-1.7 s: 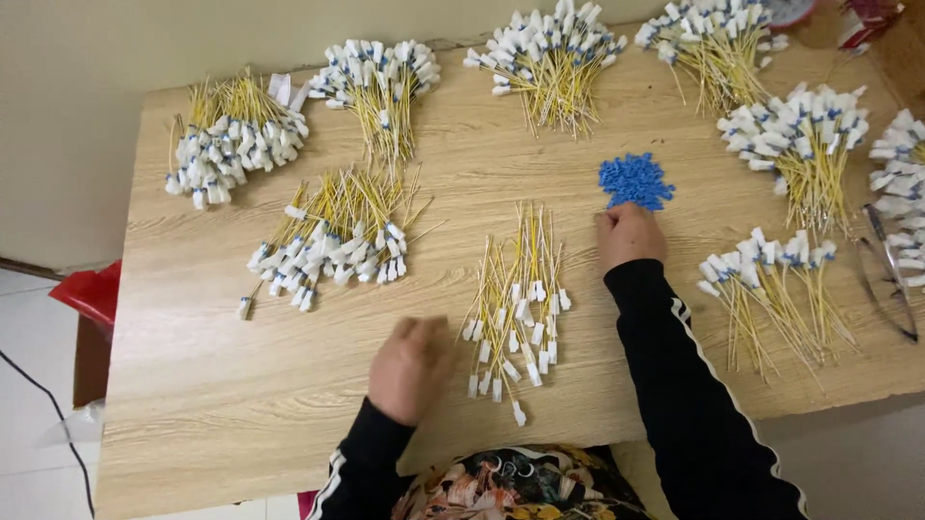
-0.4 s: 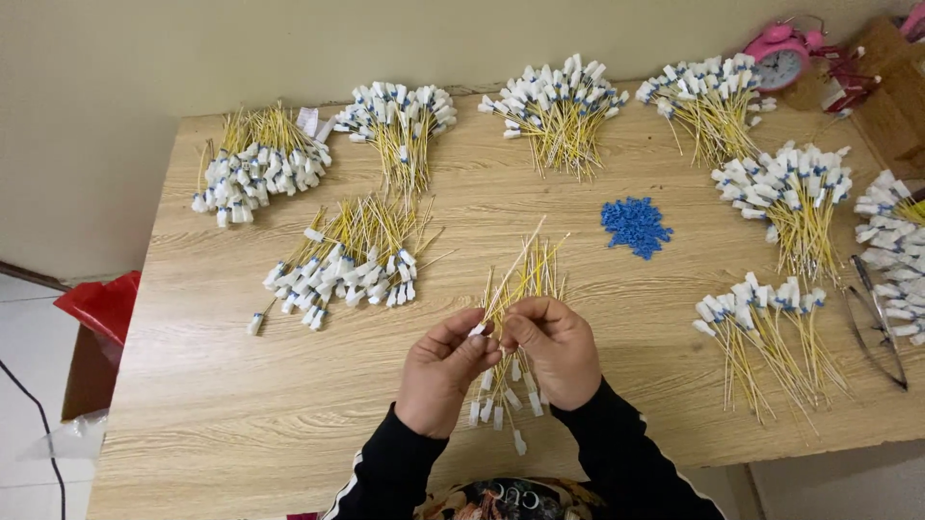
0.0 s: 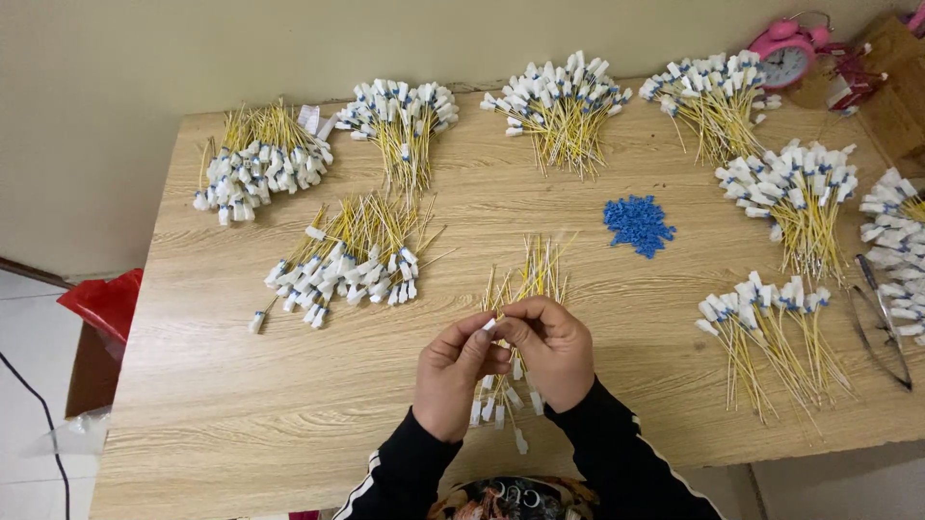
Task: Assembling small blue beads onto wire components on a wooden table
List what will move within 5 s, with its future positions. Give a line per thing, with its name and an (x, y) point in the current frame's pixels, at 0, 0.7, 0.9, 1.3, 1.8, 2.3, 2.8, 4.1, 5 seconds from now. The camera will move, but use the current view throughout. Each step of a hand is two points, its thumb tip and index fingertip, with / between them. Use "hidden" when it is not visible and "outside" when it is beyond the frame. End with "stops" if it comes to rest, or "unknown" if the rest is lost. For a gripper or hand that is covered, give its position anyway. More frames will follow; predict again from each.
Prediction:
yellow wire with white connector: (500, 306) (492, 304) (436, 267) hidden hidden hidden hidden hidden hidden
yellow wire with white connector: hidden hidden (488, 323) (488, 323) (487, 324) (474, 328) (465, 301) (524, 283) hidden
small blue bead: hidden hidden hidden hidden (610, 246) (608, 247) (600, 267) (490, 317) hidden
left hand: (487, 335)/(494, 317) (483, 317)/(493, 305) (434, 281)/(434, 268) (465, 350)/(457, 324) (454, 343)/(456, 338) (450, 342)/(446, 332) (448, 326)/(453, 315) (484, 331)/(479, 317) (477, 371)/(473, 354)
right hand: (500, 322)/(506, 317) (500, 329)/(490, 315) (553, 289)/(557, 268) (637, 258)/(630, 240) (619, 256)/(622, 248) (608, 250)/(619, 248) (601, 266)/(610, 272) (495, 326)/(486, 309) (600, 250)/(606, 249)

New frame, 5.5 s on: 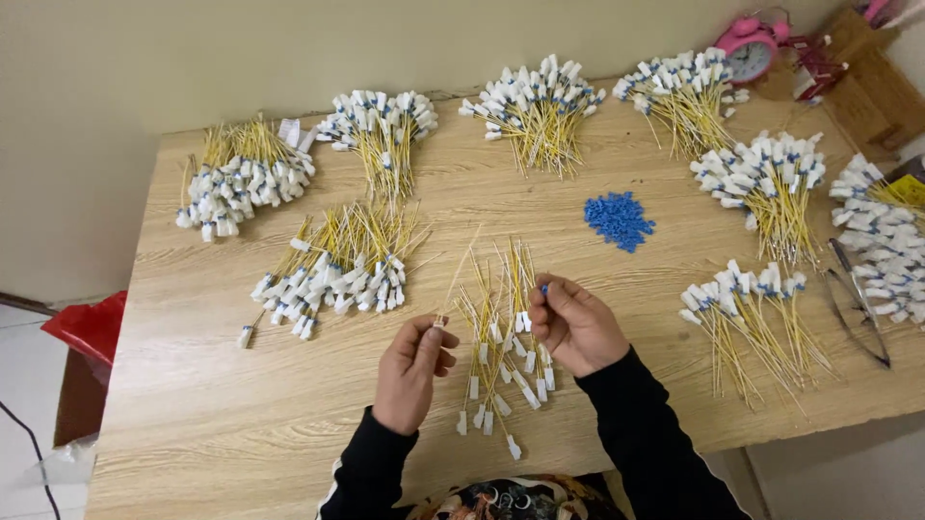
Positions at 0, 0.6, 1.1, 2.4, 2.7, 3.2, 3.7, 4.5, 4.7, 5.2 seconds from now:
yellow wire with white connector: (457, 277) (519, 281) (517, 289) hidden hidden hidden hidden hidden hidden hidden
yellow wire with white connector: hidden hidden hidden hidden hidden hidden (458, 322) (455, 331) (450, 331) (426, 331)
small blue bead: (543, 289) (513, 310) (490, 318) hidden hidden hidden hidden hidden hidden hidden
small blue bead: hidden hidden hidden hidden (579, 247) (579, 247) (579, 247) (576, 249) (579, 244) (561, 279)
left hand: (436, 334)/(447, 330) (478, 329)/(486, 316) (487, 335)/(491, 324) (426, 318)/(396, 287) (471, 353)/(467, 342) (527, 441)/(531, 417) (486, 392)/(495, 377) (443, 375)/(436, 361) (444, 373)/(441, 369) (415, 357)/(412, 355)
right hand: (550, 289)/(540, 283) (520, 316)/(520, 310) (496, 323)/(493, 314) (604, 254)/(601, 229) (601, 265)/(593, 257) (598, 266)/(596, 254) (572, 285)/(569, 275) (577, 252)/(581, 249) (580, 247)/(586, 249) (562, 286)/(564, 276)

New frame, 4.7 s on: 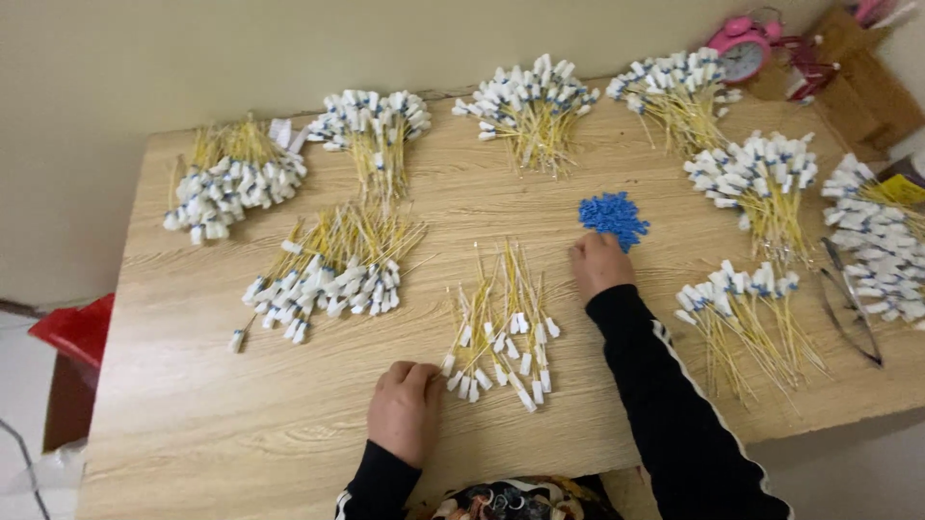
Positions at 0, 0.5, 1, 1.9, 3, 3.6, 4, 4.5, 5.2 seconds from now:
yellow wire with white connector: (445, 335) (420, 335) (486, 292) (486, 304) (474, 310) hidden hidden hidden hidden
yellow wire with white connector: (462, 331) (462, 331) (462, 331) (462, 331) (462, 331) (462, 331) (467, 328) (464, 342) (436, 296)
small blue bead: (574, 246) (557, 282) (475, 316) (474, 331) (477, 323) hidden hidden hidden hidden
left hand: (440, 377)/(436, 374) (410, 363)/(407, 360) (477, 345)/(472, 324) (479, 352)/(477, 327) (481, 338)/(466, 299) (387, 288)/(364, 258) (463, 362)/(450, 349) (458, 387)/(444, 370) (414, 341)/(411, 329)
right hand: (575, 249)/(581, 250) (558, 289)/(559, 279) (478, 319)/(476, 313) (479, 331)/(470, 322) (496, 336)/(475, 318) (598, 248)/(593, 227) (606, 253)/(597, 239) (600, 254)/(592, 245) (592, 243)/(592, 247)

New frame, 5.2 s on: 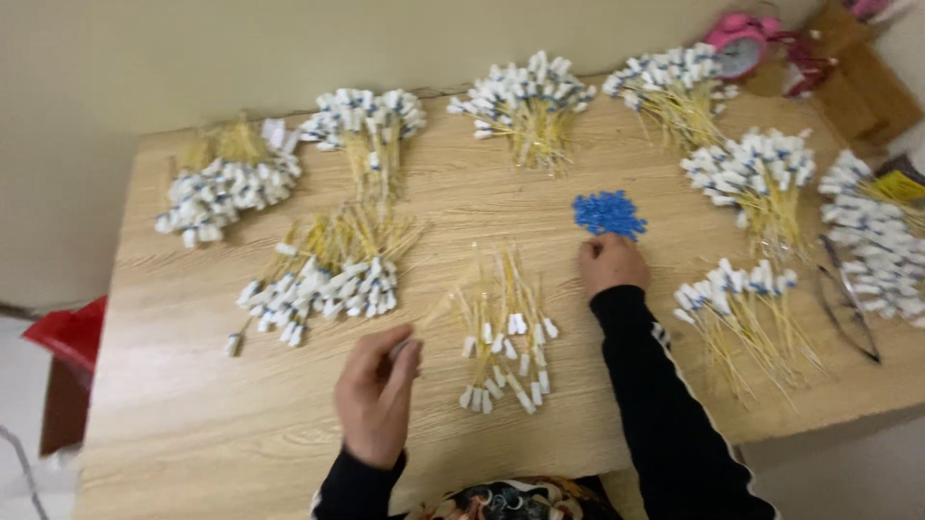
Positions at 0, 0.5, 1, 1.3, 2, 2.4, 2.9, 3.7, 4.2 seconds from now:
yellow wire with white connector: (438, 308) (492, 275) (493, 278) (493, 282) (510, 282) (497, 280) (494, 276) hidden hidden
small blue bead: (593, 247) (485, 319) (474, 318) (471, 317) (482, 317) (476, 312) (470, 308) hidden hidden
left hand: (414, 346)/(411, 333) (456, 326)/(451, 307) (476, 341)/(466, 324) (472, 342)/(459, 327) (476, 330)/(461, 313) (470, 326)/(457, 307) (467, 314)/(455, 299) (484, 357)/(462, 331) (460, 356)/(457, 339)
right hand: (592, 244)/(592, 247) (483, 328)/(481, 312) (479, 324)/(473, 316) (480, 328)/(470, 317) (490, 325)/(480, 316) (487, 329)/(476, 302) (479, 338)/(468, 303) (613, 267)/(609, 260) (599, 252)/(604, 250)

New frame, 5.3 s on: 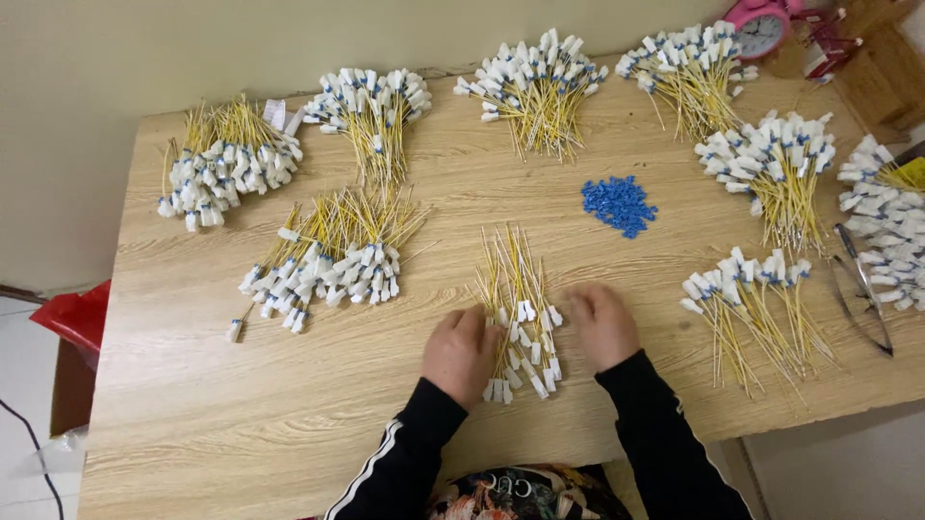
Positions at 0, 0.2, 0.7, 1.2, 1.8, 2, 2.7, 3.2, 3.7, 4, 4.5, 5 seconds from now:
loose bunch of yellow wires with white connectors: (519, 319) (529, 321) (517, 283) (501, 312) stops
yellow wire with white connector: hidden hidden (484, 255) (485, 259) (485, 271) (488, 251) (523, 240) (522, 251) (480, 252) (386, 233) (373, 226) (373, 226)
small blue bead: hidden hidden hidden hidden hidden (505, 281) (496, 278) (492, 281) (429, 256) (397, 243) (352, 225) (352, 225)
left hand: (500, 330)/(489, 312) (522, 316)/(517, 297) (438, 285)/(450, 263) (454, 252)/(463, 220) (450, 283)/(453, 268) (450, 279)/(450, 257) (489, 299)/(478, 276) (487, 301)/(466, 279) (458, 254)/(443, 241) (377, 251)/(369, 228) (503, 281)/(504, 269) (491, 286)/(509, 285)
right hand: (570, 298)/(570, 295) (548, 313)/(542, 312) (582, 307)/(573, 298) (556, 318)/(554, 302) (530, 289)/(524, 279) (514, 284)/(505, 275) (502, 283)/(498, 273) (501, 295)/(490, 279) (502, 278)/(493, 252) (604, 252)/(608, 233) (614, 228)/(614, 220) (600, 222)/(602, 210)

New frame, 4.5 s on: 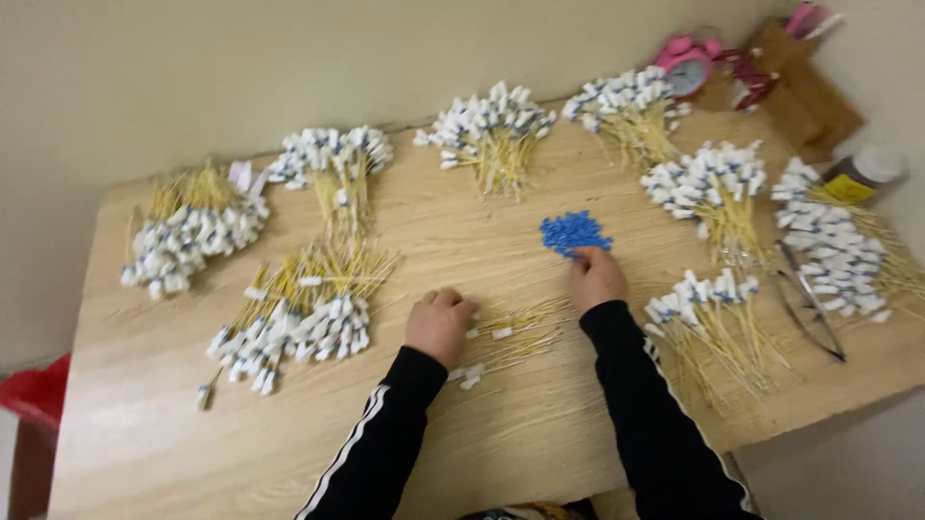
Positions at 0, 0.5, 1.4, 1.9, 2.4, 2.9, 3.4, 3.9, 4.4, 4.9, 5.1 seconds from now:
yellow wire with white connector: hidden (492, 324) (427, 282) (477, 265) (472, 274) (461, 279) (468, 291) (410, 287) hidden hidden hidden
small blue bead: hidden (564, 253) (573, 258) (461, 300) (457, 308) (457, 305) (459, 307) (412, 290) hidden hidden hidden
left hand: (475, 322)/(475, 310) (463, 329)/(480, 326) (409, 298)/(409, 284) (450, 320)/(452, 300) (455, 323)/(452, 302) (458, 323)/(452, 299) (455, 321)/(452, 302) (405, 302)/(400, 285) (289, 287)/(290, 271) (317, 282)/(315, 272) (307, 311)/(302, 301)
right hand: (578, 261)/(577, 253) (563, 257)/(564, 245) (564, 257)/(568, 257) (464, 302)/(460, 295) (464, 312)/(454, 303) (464, 312)/(452, 298) (472, 315)/(459, 303) (439, 320)/(431, 293) (554, 307)/(554, 285) (575, 277)/(573, 258) (569, 274)/(562, 256)

